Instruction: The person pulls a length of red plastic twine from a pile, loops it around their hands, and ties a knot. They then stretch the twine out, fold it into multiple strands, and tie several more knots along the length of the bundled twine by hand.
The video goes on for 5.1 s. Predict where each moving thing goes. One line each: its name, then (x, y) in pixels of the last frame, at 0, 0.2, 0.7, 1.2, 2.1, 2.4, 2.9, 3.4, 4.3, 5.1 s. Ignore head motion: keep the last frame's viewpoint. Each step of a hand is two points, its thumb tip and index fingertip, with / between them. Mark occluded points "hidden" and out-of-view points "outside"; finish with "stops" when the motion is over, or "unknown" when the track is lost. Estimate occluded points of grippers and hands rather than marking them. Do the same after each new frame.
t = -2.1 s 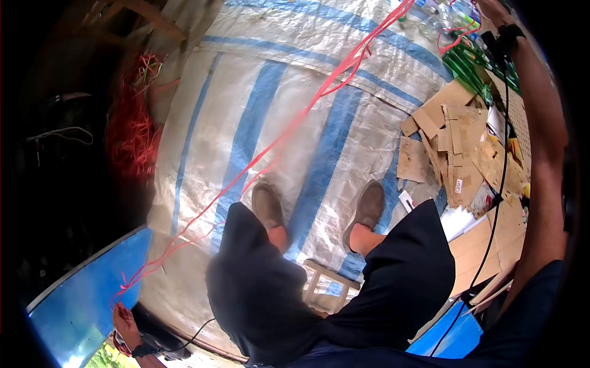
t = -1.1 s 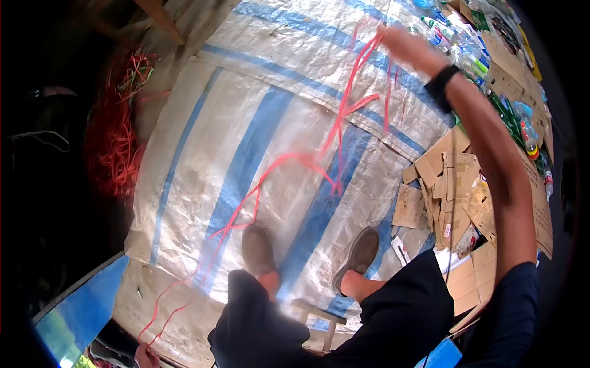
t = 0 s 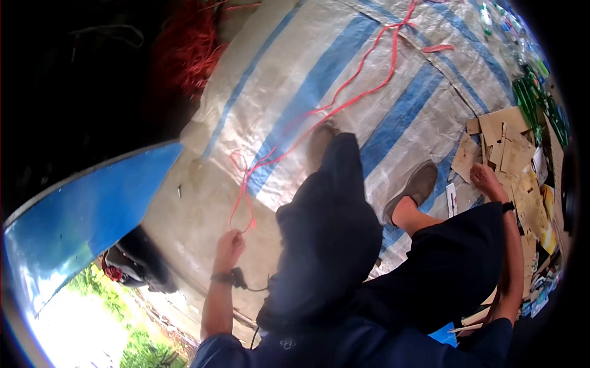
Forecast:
red plastic twine length: (339, 108) (336, 112) (336, 112) (347, 104) (344, 112) (346, 114) (355, 101) (350, 98) stops
left hand: (236, 229)/(240, 231) (238, 238)/(241, 239) (250, 268)/(251, 270) (260, 274)/(265, 277) (272, 292)/(273, 291) (270, 293)/(269, 296) (236, 272)/(237, 272) (212, 164)/(212, 160) (221, 50)/(219, 41) (215, 42)/(215, 42)
right hand: (474, 172)/(476, 171) (469, 190)/(470, 189) (424, 206)/(422, 204) (406, 206)/(404, 202) (394, 212)/(392, 205) (393, 213)/(390, 204) (394, 214)/(393, 204) (394, 213)/(392, 203) (394, 226)/(387, 203) (422, 227)/(423, 210)

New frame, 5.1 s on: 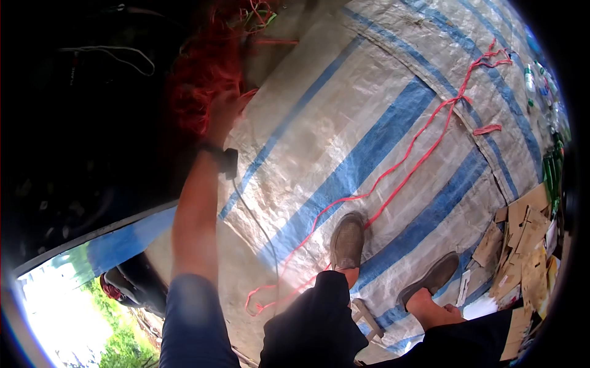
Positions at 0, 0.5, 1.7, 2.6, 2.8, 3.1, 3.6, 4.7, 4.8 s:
red plastic twine length: (245, 96) (127, 111) hidden hidden hidden hidden outside outside outside
left hand: (242, 94)/(242, 93) (105, 97)/(108, 96) unknown

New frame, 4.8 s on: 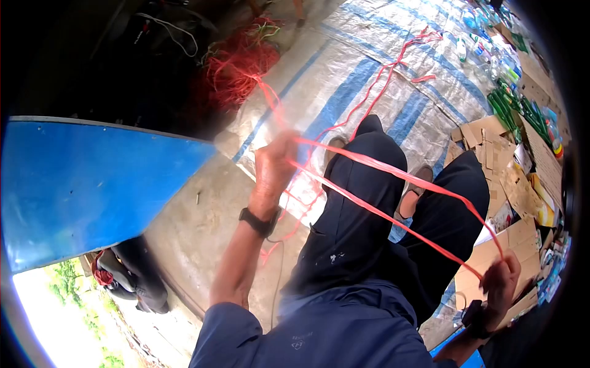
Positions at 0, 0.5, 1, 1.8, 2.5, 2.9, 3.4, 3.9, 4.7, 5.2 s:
red plastic twine length: (406, 176) (386, 203) (391, 216) (372, 213) (357, 227) (360, 195) (372, 198) (383, 196) (389, 192) (420, 143)
left hand: (298, 137)/(298, 132) (362, 191)/(367, 182) (375, 216)/(376, 209) (317, 102)/(326, 95) (306, 115)/(304, 115) (260, 71)/(265, 71) (272, 85)/(278, 87) (300, 116)/(299, 104) (298, 104)/(302, 104) (250, 79)/(256, 83)
right hand: (505, 257)/(497, 264) (379, 251)/(401, 189) (391, 257)/(396, 212) (404, 282)/(399, 264) (403, 275)/(397, 256) (417, 283)/(412, 276) (444, 284)/(438, 283) (466, 281)/(459, 279) (485, 273)/(476, 277) (518, 278)/(515, 269)

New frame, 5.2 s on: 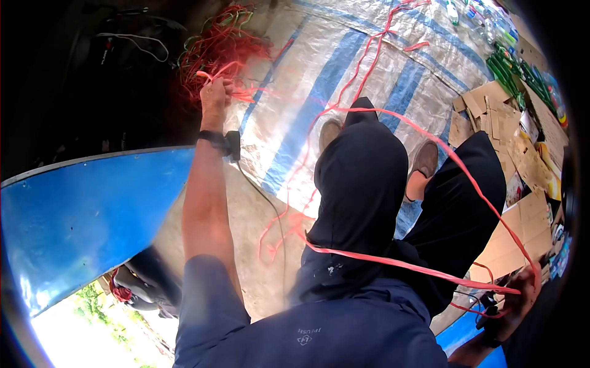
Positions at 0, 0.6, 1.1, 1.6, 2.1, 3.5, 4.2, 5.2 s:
red plastic twine length: (424, 133) (413, 136) (420, 150) (443, 175) (432, 202) (448, 92) (437, 134) (516, 294)
left hand: (222, 76)/(229, 79) (215, 83)/(220, 84) (239, 88)/(241, 84) (253, 82)/(256, 78) (268, 83)/(271, 80) (249, 90)/(248, 89) (252, 91)/(254, 89) (107, 69)/(105, 68)
right hand: (530, 278)/(528, 266) (543, 287)/(549, 278) (537, 294)/(539, 289) (535, 173)/(532, 154) (350, 82)/(355, 63) unknown

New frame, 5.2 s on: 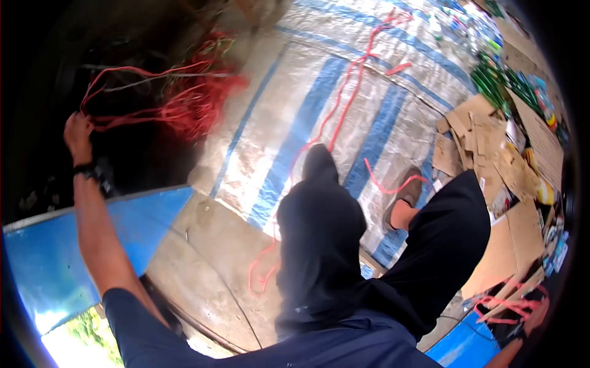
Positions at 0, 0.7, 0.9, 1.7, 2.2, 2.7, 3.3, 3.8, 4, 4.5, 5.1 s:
red plastic twine length: (507, 304) (541, 219) (551, 229) (487, 233) (491, 254) (487, 236) (475, 226) (504, 262) (508, 227) (518, 199) (529, 192)
tangled pile of red twine: (198, 97) (411, 226) stops
left hand: (89, 112)/(88, 110) (522, 175)/(514, 130) (548, 215)/(548, 189) (501, 66)/(503, 79) unknown

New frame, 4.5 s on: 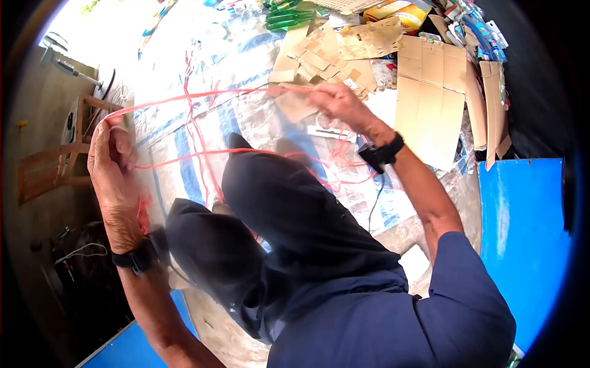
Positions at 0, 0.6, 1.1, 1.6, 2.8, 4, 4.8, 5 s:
red plastic twine length: (249, 90) (245, 74) (260, 87) (281, 129) (191, 183) (319, 128) (298, 99) (280, 86)
left hand: (103, 122)/(117, 116) (47, 186)/(54, 179) (52, 206)/(57, 201) (57, 213)/(62, 206) (32, 196)/(38, 185) (290, 92)/(289, 102) (150, 121)/(155, 129) (158, 110)/(167, 114)
right hand: (310, 95)/(308, 102) (375, 65)/(376, 78) (420, 72)/(417, 76) (428, 87)/(428, 93) (300, 172)/(300, 176) (320, 87)/(312, 88) (411, 96)/(407, 107) (397, 96)/(390, 99)

